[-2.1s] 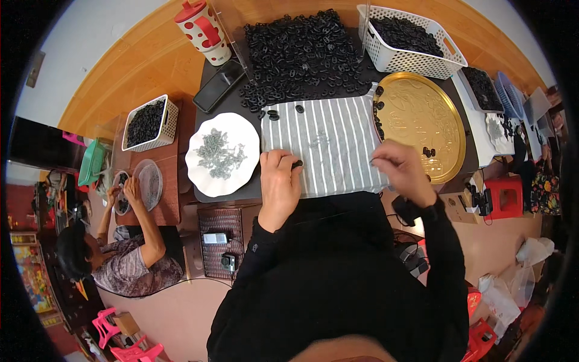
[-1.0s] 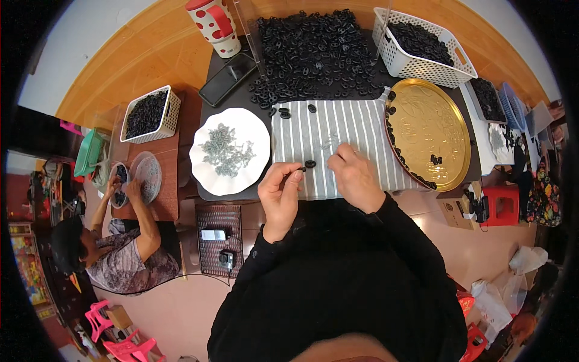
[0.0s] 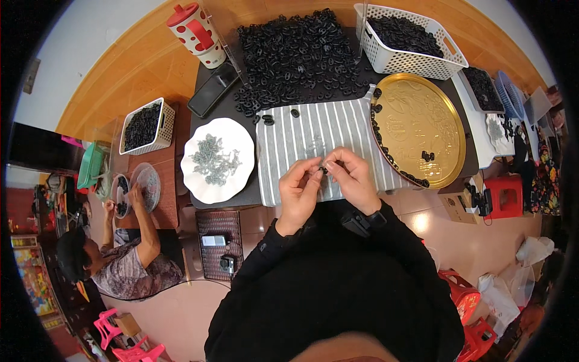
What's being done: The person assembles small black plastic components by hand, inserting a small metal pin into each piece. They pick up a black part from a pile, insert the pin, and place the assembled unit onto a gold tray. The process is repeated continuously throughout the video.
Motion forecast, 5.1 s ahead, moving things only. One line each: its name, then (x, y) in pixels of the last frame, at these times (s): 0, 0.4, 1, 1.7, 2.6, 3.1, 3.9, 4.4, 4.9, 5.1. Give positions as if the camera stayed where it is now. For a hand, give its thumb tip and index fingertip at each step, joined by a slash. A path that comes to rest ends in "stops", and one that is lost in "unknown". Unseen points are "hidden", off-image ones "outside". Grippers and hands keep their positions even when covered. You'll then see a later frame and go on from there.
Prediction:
black oval plastic cap: hidden hidden hidden (308, 171) (348, 155) (339, 154) (335, 157) stops
small black plastic clip piece: (323, 169) (321, 170) (313, 170) (280, 176) (334, 160) stops
small metal pin: (323, 166) (322, 168) (314, 170) (281, 176) (336, 161) (337, 165) hidden hidden hidden hidden
left hand: (320, 174)/(320, 159) (320, 174)/(320, 160) (309, 174)/(308, 160) (276, 180)/(273, 167) (329, 163)/(331, 150) (333, 166)/(334, 148) stops
right hand: (328, 164)/(328, 166) (327, 168)/(328, 169) (330, 165)/(326, 162) (315, 175)/(311, 169) (353, 157)/(352, 157) (346, 155)/(343, 152) (341, 159)/(340, 155) (337, 166)/(336, 152) stops

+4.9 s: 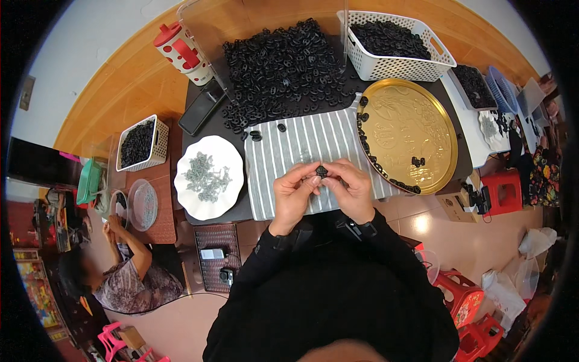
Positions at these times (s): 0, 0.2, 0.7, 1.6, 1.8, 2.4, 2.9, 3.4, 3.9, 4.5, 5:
black oval plastic cap: (321, 171) (321, 171) (321, 174) (355, 159) hidden hidden hidden hidden hidden hidden hidden
small black plastic clip piece: (322, 174) (322, 174) (322, 177) (355, 161) hidden hidden hidden hidden hidden hidden hidden
small black plastic clip piece: hidden hidden hidden hidden hidden hidden hidden (367, 140) (344, 187) (313, 192) (296, 181)
left hand: (318, 179)/(319, 162) (318, 180)/(319, 165) (318, 181)/(320, 169) (325, 184)/(323, 160) (324, 182)/(324, 160) (326, 182)/(329, 167) (326, 183)/(329, 169) (324, 182)/(327, 168) (331, 188)/(334, 174) (311, 197)/(314, 185) (295, 184)/(296, 171)
right hand: (325, 179)/(324, 164) (326, 178)/(325, 166) (328, 179)/(325, 169) (362, 167)/(358, 159) (400, 65)/(395, 63) (367, 105)/(365, 95) (398, 136)/(395, 130) (376, 144)/(372, 139) (349, 192)/(347, 187) (326, 195)/(321, 191) (320, 165)/(317, 164)

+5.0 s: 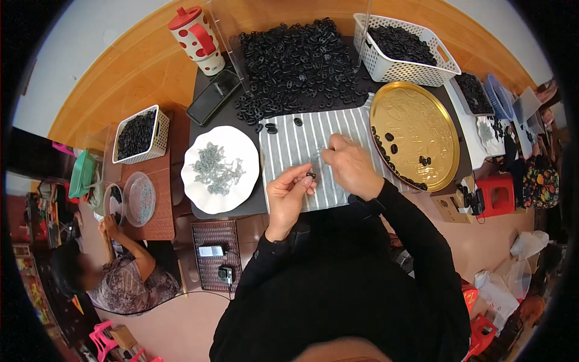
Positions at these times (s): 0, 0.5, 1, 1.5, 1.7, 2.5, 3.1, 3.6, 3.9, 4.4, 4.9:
small black plastic clip piece: (311, 176) (327, 173) (334, 174) stops
small metal pin: hidden (334, 164) (337, 165) (334, 169) (333, 172) (336, 175) (337, 176) (337, 172) (336, 174) hidden hidden
black oval plastic cap: (394, 148) (394, 148) (394, 148) (394, 148) (394, 148) (394, 148) (388, 150) (339, 162) (337, 166) stops
left hand: (310, 178)/(311, 166) (325, 178)/(327, 162) (332, 178)/(333, 159) (332, 180)/(333, 160) (332, 181)/(334, 162) (331, 178)/(331, 159) stops
right hand: (334, 161)/(330, 160) (342, 169)/(336, 166) (342, 169)/(339, 161) (342, 173)/(339, 163) (342, 173)/(336, 166) (409, 154)/(408, 148) (391, 155)/(389, 150) (344, 164)/(338, 158) (342, 165)/(336, 160) (340, 169)/(334, 164) (337, 177)/(333, 161)

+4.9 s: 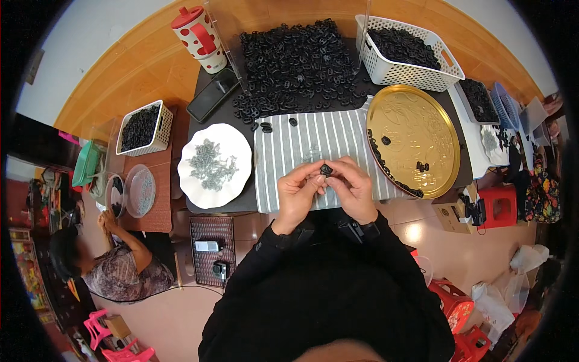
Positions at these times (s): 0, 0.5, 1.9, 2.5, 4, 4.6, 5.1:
black oval plastic cap: (385, 140) (385, 140) (385, 140) (385, 140) (333, 183) (335, 182) (315, 179)
small black plastic clip piece: hidden hidden hidden hidden (425, 169) (416, 165) (377, 168)
left hand: (323, 178)/(323, 161) (322, 179)/(324, 163) (324, 179)/(325, 166) (328, 182)/(331, 166) (327, 181)/(329, 179) (330, 184)/(335, 177) (310, 183)/(316, 169)
right hand: (329, 179)/(326, 163) (330, 180)/(328, 163) (333, 178)/(329, 165) (409, 97)/(404, 92) (429, 169)/(430, 164) (419, 169)/(423, 165) (383, 173)/(384, 167)

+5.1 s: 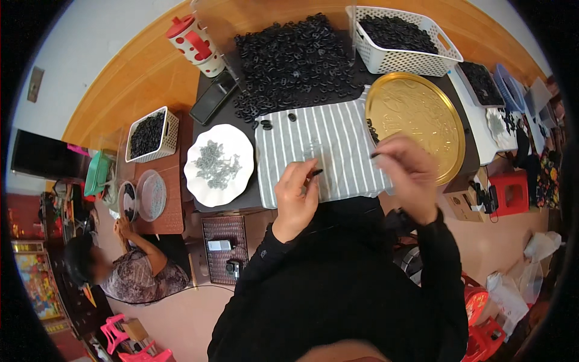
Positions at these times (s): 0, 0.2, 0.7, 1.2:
small black plastic clip piece: (374, 156) (333, 167) (316, 179) (310, 174)
left hand: (312, 176)/(316, 162) (291, 177)/(295, 167) (311, 180)/(313, 171) (309, 179)/(309, 169)
right hand: (381, 160)/(380, 155) (341, 171)/(339, 167) (332, 175)/(326, 168) (329, 155)/(327, 152)

